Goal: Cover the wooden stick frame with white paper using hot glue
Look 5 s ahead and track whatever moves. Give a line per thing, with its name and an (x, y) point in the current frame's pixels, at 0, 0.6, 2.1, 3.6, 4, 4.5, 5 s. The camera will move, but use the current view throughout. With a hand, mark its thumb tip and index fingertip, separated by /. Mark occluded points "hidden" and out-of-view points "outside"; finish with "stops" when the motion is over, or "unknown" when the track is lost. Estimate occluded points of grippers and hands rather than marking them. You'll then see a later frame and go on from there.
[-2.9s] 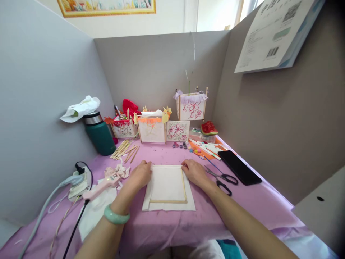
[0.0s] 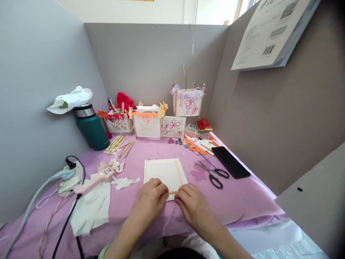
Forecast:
pink hot glue gun: (98, 178) (98, 178) (98, 178) (187, 198) (181, 202) (167, 205) (164, 203)
left hand: (165, 191)/(168, 194) (173, 215)/(174, 203) (143, 195)/(144, 197) (175, 225)/(174, 210) (144, 198)/(143, 194) (140, 196)/(141, 198) (139, 196)/(141, 197)
right hand: (179, 196)/(177, 201) (184, 190)/(181, 193) (186, 196)/(182, 198) (176, 204)/(170, 189) (172, 204)/(166, 205) (157, 209)/(154, 220) (155, 204)/(152, 218)

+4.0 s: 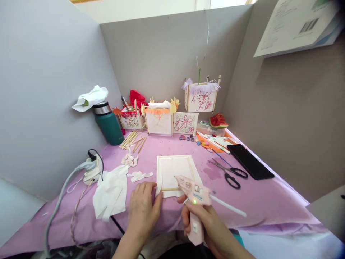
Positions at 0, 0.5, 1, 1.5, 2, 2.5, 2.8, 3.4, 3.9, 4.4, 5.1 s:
pink hot glue gun: (195, 198) (181, 200) (178, 198) (177, 196) (177, 195) (176, 196) (175, 194) (180, 194) (192, 196) (195, 197) (229, 203)
left hand: (157, 192)/(156, 188) (153, 189)/(154, 191) (153, 189)/(155, 191) (153, 189)/(155, 190) (153, 189)/(154, 190) (153, 189)/(155, 190) (153, 189)/(155, 191) (157, 191)/(155, 190) (164, 195)/(161, 190) (161, 198)/(160, 185) (164, 196)/(165, 187)
right hand: (186, 200)/(179, 200) (171, 202)/(167, 213) (168, 197)/(165, 211) (167, 195)/(167, 212) (167, 194)/(166, 210) (166, 194)/(166, 212) (167, 191)/(167, 209) (172, 191)/(171, 207) (182, 194)/(179, 210) (185, 193)/(181, 209) (220, 195)/(211, 203)

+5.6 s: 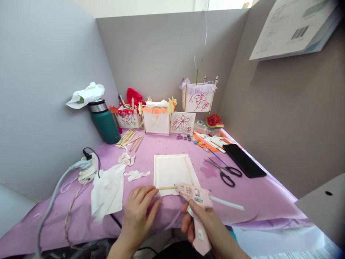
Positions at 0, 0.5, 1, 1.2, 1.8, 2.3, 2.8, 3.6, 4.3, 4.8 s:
pink hot glue gun: (197, 201) (176, 197) (172, 196) (172, 196) (172, 197) (177, 197) (183, 197) (203, 201) (217, 203) (221, 205)
left hand: (157, 199)/(160, 191) (154, 203)/(158, 196) (153, 203)/(158, 199) stops
right hand: (189, 198)/(181, 212) (168, 191)/(164, 212) (164, 190)/(162, 213) (164, 191)/(162, 214) (164, 191)/(163, 215) (168, 189)/(167, 215) (175, 191)/(174, 217) (192, 192)/(191, 217) (207, 193)/(206, 216) (214, 197)/(205, 213)

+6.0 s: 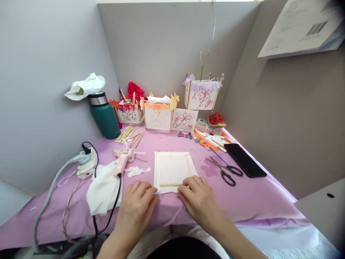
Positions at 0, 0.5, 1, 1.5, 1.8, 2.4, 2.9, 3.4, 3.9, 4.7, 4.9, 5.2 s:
left hand: (154, 193)/(156, 191) (155, 189)/(156, 187) (154, 187)/(158, 188) (154, 182)/(157, 184) (154, 180)/(157, 183) (165, 190)/(171, 186) (177, 195)/(181, 183) (182, 196)/(182, 184) (182, 198)/(182, 183) (167, 186)/(171, 187) (168, 187)/(170, 188) (168, 188)/(173, 185)
right hand: (180, 191)/(180, 194) (178, 183)/(178, 187) (175, 182)/(175, 186) (174, 180)/(174, 184) (174, 178)/(174, 183) (172, 179)/(173, 182) (196, 181)/(199, 182) (195, 180)/(192, 181) (186, 183)/(186, 187) (176, 184)/(175, 186) (176, 184)/(175, 187) (176, 185)/(173, 185)

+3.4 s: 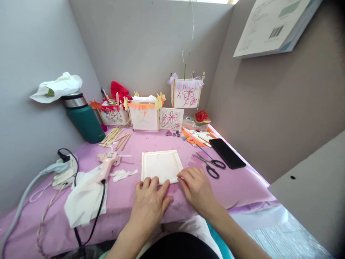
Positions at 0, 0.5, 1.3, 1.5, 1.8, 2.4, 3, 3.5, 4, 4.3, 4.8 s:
black-handled scissors: (208, 164) (208, 164) (208, 164) (208, 164) (208, 164) (208, 164) (208, 164) (207, 162) (212, 171) (220, 194) (209, 198)
left hand: (169, 195)/(169, 182) (169, 196)/(169, 182) (154, 186)/(158, 187) (155, 188)/(158, 189) (155, 189)/(160, 185) (140, 169)/(141, 165) (151, 182)/(155, 177) (160, 195)/(164, 188) (168, 184)/(170, 188) (176, 185)/(179, 187) (177, 181)/(179, 186)
right hand: (180, 177)/(178, 179) (173, 182)/(173, 186) (163, 183)/(162, 185) (163, 183)/(163, 186) (163, 184)/(160, 185) (181, 170)/(180, 172) (177, 175)/(175, 175) (209, 165)/(206, 163) (220, 177)/(218, 175) (229, 200)/(224, 195) (219, 206)/(209, 195)

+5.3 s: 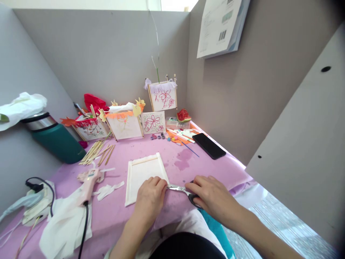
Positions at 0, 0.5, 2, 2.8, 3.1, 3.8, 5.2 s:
black-handled scissors: (185, 191) (182, 191) (190, 171) stops
left hand: (163, 185)/(166, 188) (162, 184)/(164, 189) (142, 196)/(150, 192) (114, 198)/(119, 193) (132, 200)/(136, 196) (119, 198)/(123, 194) (117, 216)/(127, 204)
right hand: (195, 197)/(187, 191) (189, 197)/(184, 194) (171, 184)/(171, 188) (172, 181)/(169, 184) (171, 182)/(170, 186) (163, 172)/(169, 182) (168, 185)/(166, 189)

